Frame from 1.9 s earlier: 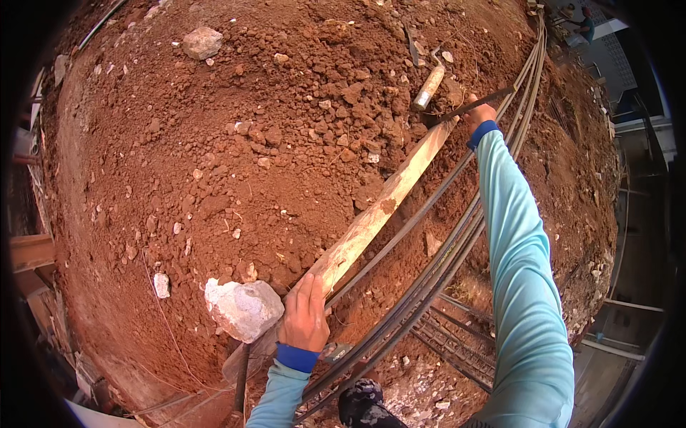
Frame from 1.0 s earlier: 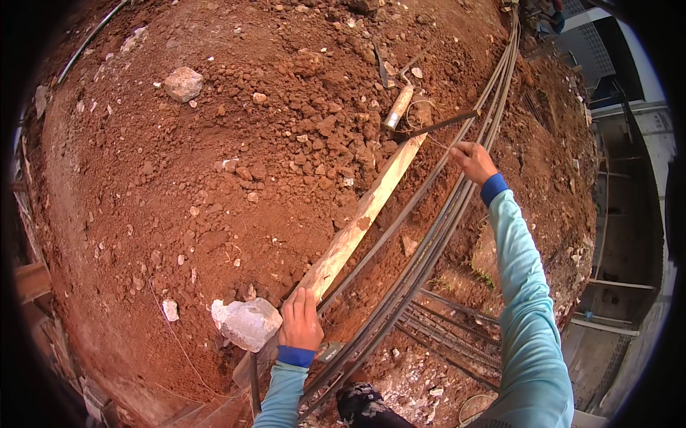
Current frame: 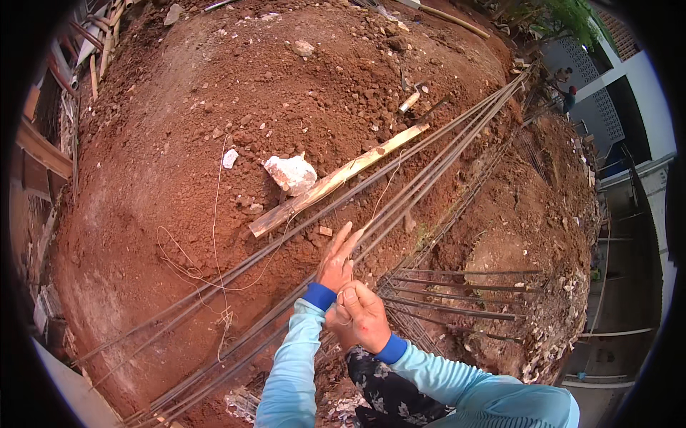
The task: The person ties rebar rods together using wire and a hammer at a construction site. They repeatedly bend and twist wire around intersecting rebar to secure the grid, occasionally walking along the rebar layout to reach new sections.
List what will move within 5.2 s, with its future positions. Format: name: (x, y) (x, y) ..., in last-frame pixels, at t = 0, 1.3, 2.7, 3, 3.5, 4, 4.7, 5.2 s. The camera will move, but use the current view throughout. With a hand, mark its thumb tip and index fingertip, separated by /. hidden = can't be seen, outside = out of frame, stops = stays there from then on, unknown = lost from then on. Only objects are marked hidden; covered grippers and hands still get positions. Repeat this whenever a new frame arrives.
thin pale string: (364, 233) (318, 423) outside outside outside outside outside outside
left hand: (352, 259)/(359, 232) outside outside outside outside outside outside outside
right hand: (348, 290)/(340, 302) (306, 399)/(309, 398) outside outside outside outside outside outside

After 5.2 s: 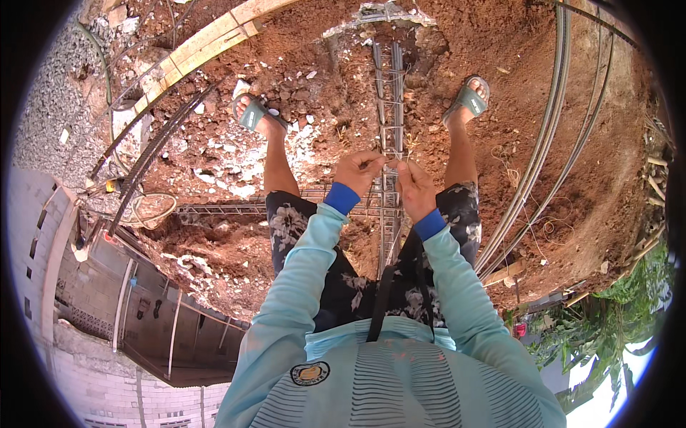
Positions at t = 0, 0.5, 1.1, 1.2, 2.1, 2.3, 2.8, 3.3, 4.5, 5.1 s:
thin pale string: (390, 163) (393, 159) (396, 157) (399, 158) (426, 125) (448, 124) (457, 83) (459, 100) (441, 89) (449, 97)
left hand: (384, 161)/(385, 160) (392, 154)/(392, 155) (389, 164)/(389, 162) (392, 164)/(392, 161) (408, 117)/(405, 114) (424, 99)/(419, 95) (457, 71)/(460, 82) (475, 65)/(473, 57) (451, 51)/(452, 55) (433, 63)/(435, 62)
right hand: (400, 165)/(389, 169) (398, 162)/(393, 169) (401, 165)/(403, 158) (402, 166)/(405, 155) (475, 53)/(469, 61) (467, 44)/(463, 50) (491, 39)/(488, 43) (464, 125)/(458, 115) (489, 77)/(493, 70) (451, 96)/(445, 98)

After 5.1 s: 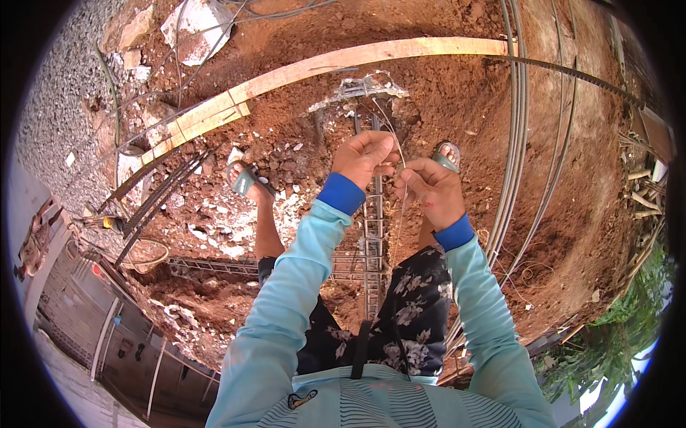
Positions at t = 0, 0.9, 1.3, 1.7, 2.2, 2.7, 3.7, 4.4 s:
thin pale string: (404, 171) (405, 200) (422, 200) (415, 201) (385, 214) (394, 216) stops
left hand: (390, 143)/(393, 141) (394, 202)/(394, 201) (404, 222)/(407, 217) (396, 219)/(397, 219) (369, 210)/(371, 210) (386, 217)/(388, 215) (391, 228)/(392, 224) (393, 222)/(393, 220)
right hand: (405, 171)/(401, 172) (419, 190)/(414, 188) (447, 150)/(436, 151) (455, 150)/(450, 147) (599, 197)/(600, 185) (407, 223)/(406, 218) (400, 209)/(398, 212) (399, 224)/(400, 228)

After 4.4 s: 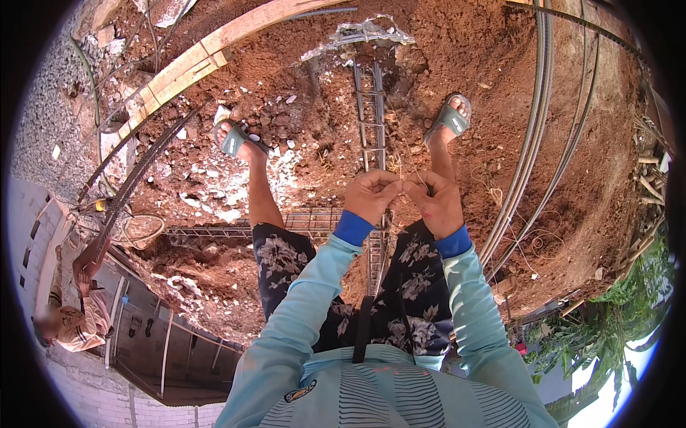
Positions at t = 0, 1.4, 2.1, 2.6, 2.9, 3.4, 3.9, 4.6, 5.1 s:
thin pale string: (402, 180) (389, 185) (397, 180) (400, 160) (374, 166) (376, 168) (381, 163) (383, 158) (378, 124)
left hand: (400, 181)/(401, 179) (388, 157)/(397, 163) (358, 138)/(369, 145) (363, 143)/(375, 151) (336, 145)/(365, 142) (351, 141)/(374, 138) (378, 165)/(378, 161) (376, 155)/(376, 153) (350, 96)/(355, 99)
right hand: (408, 184)/(408, 188) (397, 205)/(399, 204) (422, 196)/(421, 193) (454, 148)/(442, 150) (383, 166)/(382, 162) (380, 169)/(376, 168) (384, 165)/(381, 171) (389, 158)/(383, 163) (404, 147)/(405, 145)

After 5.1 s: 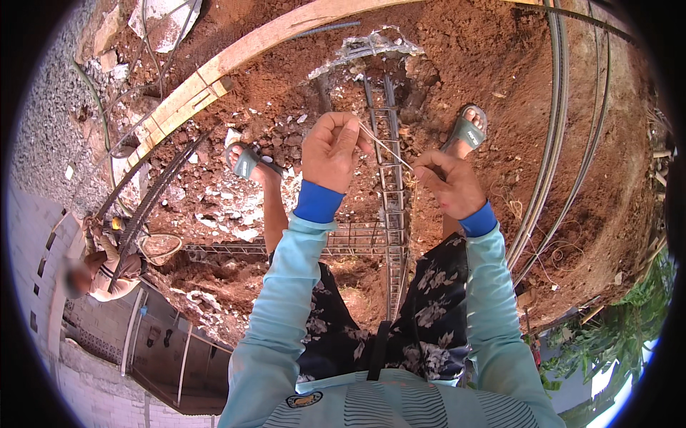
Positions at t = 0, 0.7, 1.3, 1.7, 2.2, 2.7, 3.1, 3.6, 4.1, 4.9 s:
thin pale string: (388, 151) (405, 156) (421, 134) (428, 119) (437, 124) (433, 118) (442, 94) (433, 107) (408, 70) (403, 57)
left hand: (355, 123)/(362, 126) (391, 69)/(391, 75) (413, 52)/(409, 52) (413, 52)/(411, 58) (429, 106)/(419, 110) (422, 55)/(407, 61) (396, 47)/(396, 68) (425, 91)/(427, 105) (402, 70)/(412, 77) (399, 26)/(403, 27)
right hand: (416, 174)/(418, 171) (443, 122)/(454, 115) (424, 87)/(430, 88) (434, 74)/(434, 73) (436, 68)/(437, 70) (434, 58)/(433, 63) (440, 22)/(436, 35) (452, 69)/(437, 33) (452, 11)/(453, 13) outside

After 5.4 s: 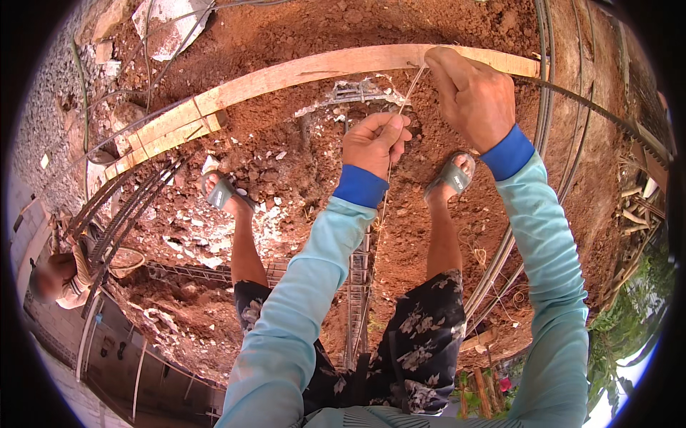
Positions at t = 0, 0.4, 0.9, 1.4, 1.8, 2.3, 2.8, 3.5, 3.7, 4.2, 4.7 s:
thin pale string: (401, 111) (393, 144) (399, 166) (404, 164) (403, 163) (407, 162) (412, 134) (397, 157) (401, 155) (410, 142) (406, 151)
left hand: (399, 118)/(404, 119) (391, 131)/(397, 128) (408, 163)/(412, 163) (403, 162)/(400, 161) (399, 158)/(401, 160) (405, 157)/(406, 159) (410, 137)/(410, 131) (380, 147)/(387, 139) (396, 139)/(405, 134) (417, 109)/(417, 103) (419, 124)/(419, 127)
right hand: (432, 63)/(433, 56) (413, 154)/(416, 149) (411, 150)/(407, 144) (412, 157)/(411, 156) (417, 168)/(418, 159) (420, 159)/(421, 155) (425, 127)/(426, 125) (423, 147)/(424, 144) (425, 133)/(425, 130) (430, 86)/(429, 82) (431, 108)/(429, 112)

